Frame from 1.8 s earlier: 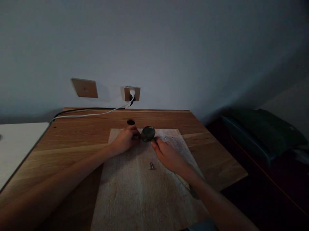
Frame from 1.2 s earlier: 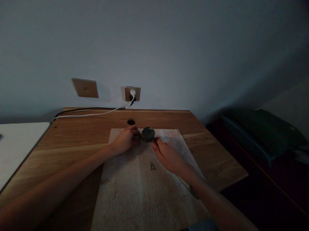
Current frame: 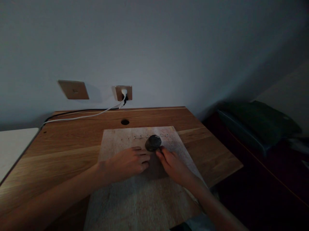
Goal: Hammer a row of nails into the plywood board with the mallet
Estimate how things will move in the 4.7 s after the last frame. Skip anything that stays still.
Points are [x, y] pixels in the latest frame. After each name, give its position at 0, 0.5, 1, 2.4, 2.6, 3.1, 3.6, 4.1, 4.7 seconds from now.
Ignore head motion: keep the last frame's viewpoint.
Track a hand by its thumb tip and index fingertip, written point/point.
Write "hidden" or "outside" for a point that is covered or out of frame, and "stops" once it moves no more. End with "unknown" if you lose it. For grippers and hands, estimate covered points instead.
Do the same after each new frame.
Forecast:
black rubber mallet with pale handle: [154, 143] [154, 143] [153, 143] [147, 138] [139, 133] [135, 133] [134, 134] [146, 138] [149, 141]
left hand: [144, 164]/[142, 169] [143, 165]/[143, 167] [130, 141]/[131, 142] [128, 139]/[128, 138] [127, 139]/[129, 139] [127, 139]/[129, 138] [126, 140]/[128, 138] [127, 137]/[128, 137] [140, 160]/[141, 166]
right hand: [158, 153]/[156, 155] [157, 153]/[156, 154] [158, 152]/[156, 156] [151, 147]/[150, 152] [143, 141]/[142, 146] [139, 142]/[138, 144] [139, 143]/[138, 145] [149, 148]/[148, 151] [152, 150]/[150, 152]

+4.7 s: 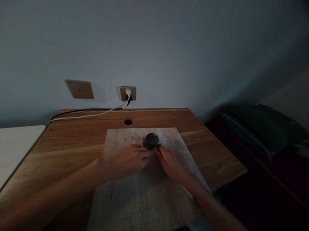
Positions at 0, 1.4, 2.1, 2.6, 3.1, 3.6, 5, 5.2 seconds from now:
black rubber mallet with pale handle: [151, 141] [150, 142] [150, 142] [150, 141] [150, 142] [133, 133] [179, 152] [179, 151]
left hand: [142, 161]/[144, 167] [124, 142]/[125, 139] [124, 144]/[126, 146] [124, 138]/[124, 138] [124, 140]/[124, 139] [125, 140]/[125, 139] [123, 130]/[123, 130] [121, 127]/[120, 129]
right hand: [155, 151]/[152, 152] [154, 150]/[152, 153] [154, 151]/[152, 154] [154, 151]/[152, 155] [154, 151]/[153, 155] [138, 142]/[137, 146] [181, 155]/[173, 161] [175, 162]/[169, 162]

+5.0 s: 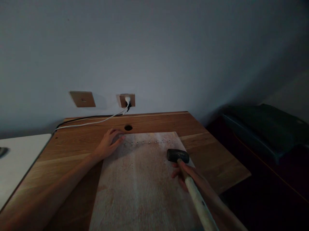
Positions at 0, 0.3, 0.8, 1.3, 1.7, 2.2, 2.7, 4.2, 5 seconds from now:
black rubber mallet with pale handle: [178, 157] [177, 157] [177, 158] [179, 161] [179, 158] [176, 157] [168, 155] stops
plywood board: [145, 182] [145, 182] [145, 182] [145, 182] [145, 182] [145, 182] [145, 182] [195, 163] [144, 174]
left hand: [124, 136]/[124, 135] [122, 133]/[122, 135] [114, 130]/[113, 134] [114, 131]/[114, 135] [118, 134]/[118, 134] [117, 133]/[117, 135] [116, 134]/[116, 135] [163, 128]/[160, 127] [114, 135]/[112, 133]
right hand: [180, 160]/[173, 166] [174, 167]/[169, 166] [173, 171]/[168, 167] [173, 170]/[168, 166] [173, 173]/[170, 168] [168, 172]/[167, 171] [170, 179]/[164, 170] [228, 161]/[223, 155] [178, 185]/[178, 173]

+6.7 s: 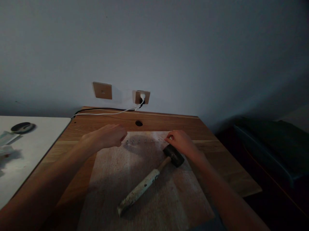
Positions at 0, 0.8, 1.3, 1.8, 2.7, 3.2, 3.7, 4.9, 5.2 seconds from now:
left hand: [116, 142]/[120, 143] [118, 141]/[120, 142] [122, 139]/[125, 141] [124, 139]/[126, 142] [125, 139]/[127, 143] [130, 138]/[131, 142] [132, 140]/[131, 143] [137, 140]/[137, 142] [137, 140]/[137, 143]
right hand: [166, 138]/[166, 140] [166, 137]/[164, 139] [159, 140]/[159, 140] [159, 139]/[159, 140] [159, 141]/[156, 143] [156, 140]/[150, 139] [155, 141]/[149, 143] [149, 140]/[144, 143] [150, 140]/[144, 141]

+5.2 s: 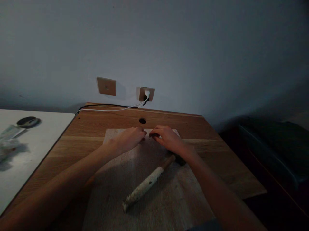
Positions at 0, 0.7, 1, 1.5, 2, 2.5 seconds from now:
left hand: [140, 137]/[141, 140] [140, 147]/[144, 150] [138, 151]/[142, 153] stops
right hand: [154, 137]/[148, 138] [153, 148]/[147, 148] [150, 153]/[145, 152] [148, 152]/[146, 151] [152, 153]/[145, 152] [150, 153]/[143, 153]

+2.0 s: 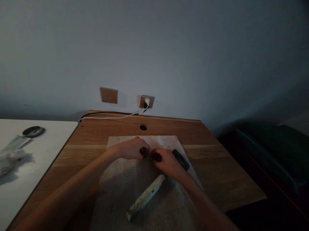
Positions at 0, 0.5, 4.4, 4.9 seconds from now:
plywood board: [145, 178] [145, 178] [116, 187] [158, 183]
bunch of small metal nails: [150, 154] [149, 154] [172, 164] [172, 164]
left hand: [139, 157]/[145, 160] [140, 158]/[145, 161] [58, 216]/[55, 202] [117, 195]/[118, 188]
right hand: [153, 160]/[147, 159] [151, 160]/[145, 160] [168, 176]/[164, 166] [204, 174]/[201, 167]

